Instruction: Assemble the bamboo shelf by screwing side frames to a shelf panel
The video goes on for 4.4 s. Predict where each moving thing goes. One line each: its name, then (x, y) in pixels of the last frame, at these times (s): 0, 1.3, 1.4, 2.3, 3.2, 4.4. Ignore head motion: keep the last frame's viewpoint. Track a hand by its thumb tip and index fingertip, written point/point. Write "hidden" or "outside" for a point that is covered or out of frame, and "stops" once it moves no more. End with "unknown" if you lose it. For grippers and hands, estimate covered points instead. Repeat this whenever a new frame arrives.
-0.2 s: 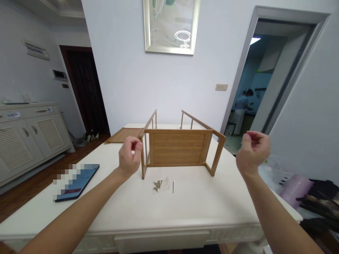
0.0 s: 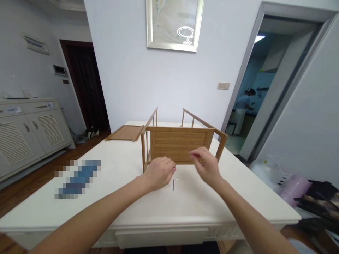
silver hex key: (174, 184) (134, 142) (135, 140) (141, 131) (139, 133) (134, 137)
left hand: (172, 168)/(172, 170) (133, 141)/(136, 137) unknown
right hand: (196, 156)/(193, 156) (195, 136)/(199, 125) (196, 135)/(197, 124) (179, 145)/(179, 137) (158, 136)/(153, 127) (155, 142)/(148, 130)

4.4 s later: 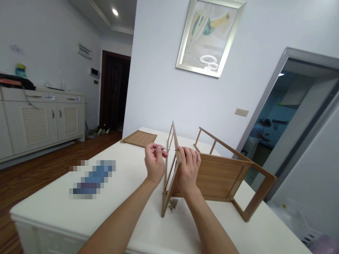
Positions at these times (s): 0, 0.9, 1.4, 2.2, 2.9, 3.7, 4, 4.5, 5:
left hand: (159, 145)/(158, 147) (162, 148)/(161, 148) (163, 148)/(161, 148) (163, 149)/(162, 149) (165, 148)/(163, 149) (159, 144)/(169, 144) (162, 141)/(163, 152) (165, 146)/(158, 156) (165, 151)/(165, 152)
right hand: (182, 159)/(179, 145) (180, 162)/(178, 147) (180, 162)/(179, 147) (181, 161)/(179, 147) (181, 160)/(178, 147) (188, 157)/(188, 146) (188, 156)/(186, 149) stops

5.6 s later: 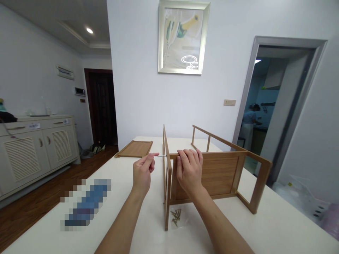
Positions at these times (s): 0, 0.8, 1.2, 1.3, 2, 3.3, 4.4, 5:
left hand: (153, 153)/(157, 155) (154, 153)/(153, 162) (155, 155)/(157, 158) (154, 156)/(156, 154) (151, 152)/(155, 152) (156, 158)/(158, 163) (153, 152)/(155, 158) (154, 152)/(156, 161)
right hand: (180, 157)/(177, 152) (180, 157)/(177, 151) (180, 158)/(177, 152) (180, 158)/(177, 152) (180, 157)/(177, 152) (181, 157)/(177, 151) (180, 158)/(177, 151) (174, 162)/(171, 150)

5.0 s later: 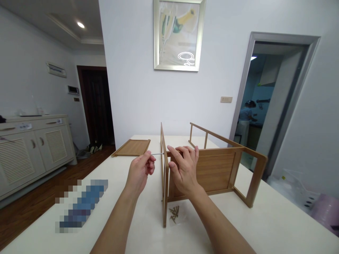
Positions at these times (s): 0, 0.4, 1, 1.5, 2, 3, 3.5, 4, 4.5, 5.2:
silver hex key: (156, 154) (157, 154) (156, 154) (156, 151) (154, 148) stops
left hand: (151, 150)/(153, 160) (151, 151)/(155, 157) (152, 152)/(155, 155) (152, 148)/(155, 152) (150, 144)/(153, 146) (146, 144)/(150, 146) (150, 145)/(149, 152) (150, 150)/(153, 152) (150, 149)/(153, 147) (149, 150)/(151, 150)
right hand: (171, 160)/(168, 148) (172, 161)/(168, 151) (175, 159)/(173, 148) (156, 172)/(169, 147) (156, 165)/(165, 144) stops

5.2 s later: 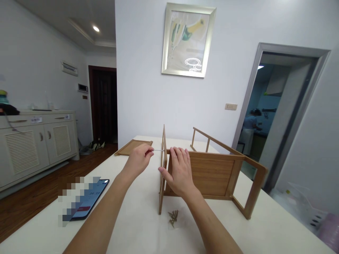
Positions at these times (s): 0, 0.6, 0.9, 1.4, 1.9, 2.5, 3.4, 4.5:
bamboo shelf with two side frames: (201, 176) (201, 176) (201, 175) (199, 175) (199, 175) (193, 174) stops
silver hex key: (157, 150) (157, 150) (158, 150) (157, 151) (157, 150) (150, 149) (153, 148) (261, 162)
left hand: (152, 152)/(154, 153) (152, 150)/(153, 156) (153, 150)/(152, 157) (153, 151)/(155, 153) (150, 150)/(152, 153) (147, 148)/(148, 150) (149, 150)/(154, 146) (250, 160)/(248, 158)
right hand: (160, 167)/(170, 148) (160, 168)/(170, 147) (160, 167)/(170, 148) (159, 169)/(171, 149) (164, 167)/(171, 149) (189, 165)/(186, 155) (192, 173)/(187, 167) (276, 172)/(272, 166)

